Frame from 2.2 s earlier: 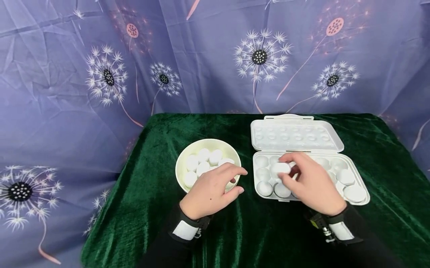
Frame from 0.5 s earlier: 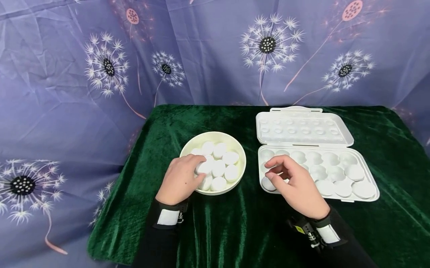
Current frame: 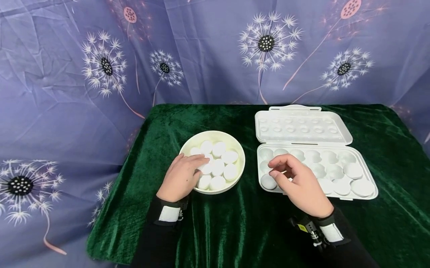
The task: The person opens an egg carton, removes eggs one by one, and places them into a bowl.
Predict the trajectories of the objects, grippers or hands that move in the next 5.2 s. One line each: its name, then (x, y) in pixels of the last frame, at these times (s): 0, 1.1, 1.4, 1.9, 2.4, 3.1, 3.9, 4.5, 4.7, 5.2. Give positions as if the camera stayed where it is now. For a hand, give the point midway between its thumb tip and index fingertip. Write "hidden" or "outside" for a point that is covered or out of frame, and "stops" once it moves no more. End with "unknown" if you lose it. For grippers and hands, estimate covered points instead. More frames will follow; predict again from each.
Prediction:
white egg: (353, 170) (353, 170) (353, 170) (353, 170) (349, 165) (349, 166) (341, 159) (275, 168) (264, 172) (249, 178)
left hand: (206, 165) (224, 166) (235, 172) (244, 180) (244, 182) (245, 183) (240, 179) (245, 179) (249, 178) (254, 182)
right hand: (273, 169) (308, 161) (329, 157) (347, 160) (350, 163) (351, 165) (341, 156) (276, 167) (266, 172) (252, 179)

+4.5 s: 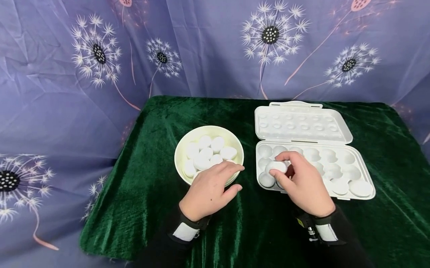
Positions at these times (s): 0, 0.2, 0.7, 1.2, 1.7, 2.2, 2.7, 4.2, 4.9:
white egg: (277, 168) (265, 173) (249, 179) (245, 178) (219, 162) stops
left hand: (244, 178) (249, 177) (253, 182) (248, 179) (221, 163) (223, 165) (221, 167) (246, 181) (248, 181)
right hand: (276, 166) (266, 171) (252, 179) (254, 177) (277, 165) (280, 165) (281, 166) (267, 174) (265, 173)

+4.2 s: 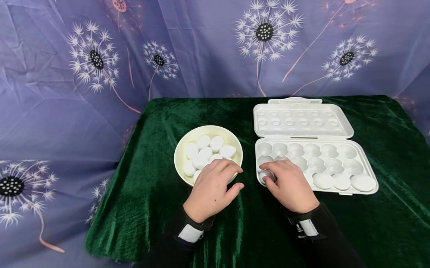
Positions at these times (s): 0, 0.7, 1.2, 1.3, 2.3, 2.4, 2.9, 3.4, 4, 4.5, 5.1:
white egg: (266, 176) (265, 175) (259, 174) (257, 176) (253, 175) (250, 173) (218, 154) (200, 146) stops
left hand: (244, 179) (246, 179) (251, 177) (253, 176) (258, 175) (254, 173) (221, 155) (202, 147) (201, 145) (202, 147) (241, 162)
right hand: (265, 172) (263, 171) (261, 170) (260, 171) (263, 171) (263, 170) (270, 167) (270, 167) (272, 167) (279, 163) (289, 161)

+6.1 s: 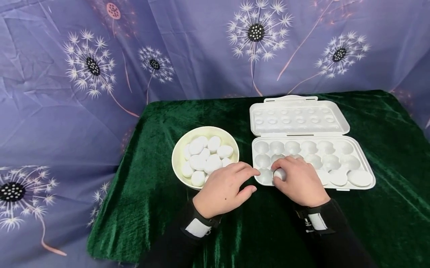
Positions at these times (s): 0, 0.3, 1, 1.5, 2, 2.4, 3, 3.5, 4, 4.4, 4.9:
white egg: (280, 175) (279, 172) (259, 173) (254, 175) (244, 167) (217, 140) (213, 141) stops
left hand: (260, 181) (259, 181) (262, 178) (261, 177) (252, 169) (224, 143) (215, 143) (216, 148) (214, 144) (214, 146) (225, 152)
right hand: (278, 173) (276, 170) (263, 169) (261, 170) (262, 169) (263, 168) (263, 169) (265, 169) (271, 164) (293, 156) (295, 170)

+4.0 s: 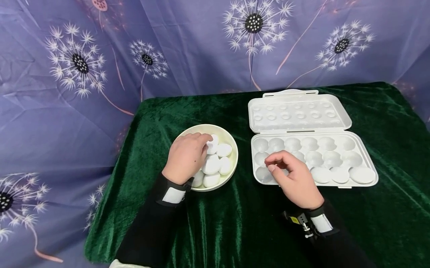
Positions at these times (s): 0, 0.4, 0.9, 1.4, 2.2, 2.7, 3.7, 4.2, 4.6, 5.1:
white egg: hidden (298, 176) (298, 174) (300, 174) (281, 170) (264, 176) (221, 159) (208, 151) (208, 152) (220, 155)
left hand: (211, 144) (211, 146) (223, 153) (241, 166) (262, 176) (270, 178) (227, 160) (211, 152) (210, 151) (223, 155)
right hand: (271, 163) (293, 155) (295, 169) (297, 170) (284, 165) (273, 167) stops

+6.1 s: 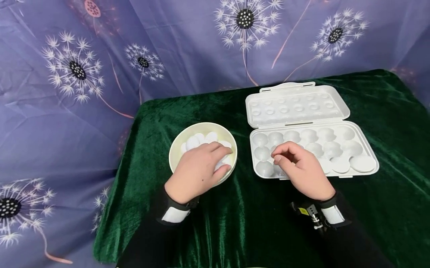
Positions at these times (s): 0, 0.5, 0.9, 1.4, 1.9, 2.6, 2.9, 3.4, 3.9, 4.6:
white egg: (323, 166) (323, 166) (323, 166) (316, 163) (305, 156) (258, 172) (248, 177) (202, 168) (196, 169) (202, 169)
left hand: (233, 159) (260, 178) (260, 183) (259, 183) (262, 179) (262, 174) (254, 178) (208, 168) (202, 168) (202, 167)
right hand: (277, 156) (304, 150) (316, 156) (316, 162) (303, 155) (265, 167) (257, 173) (270, 159) (284, 152) (339, 153)

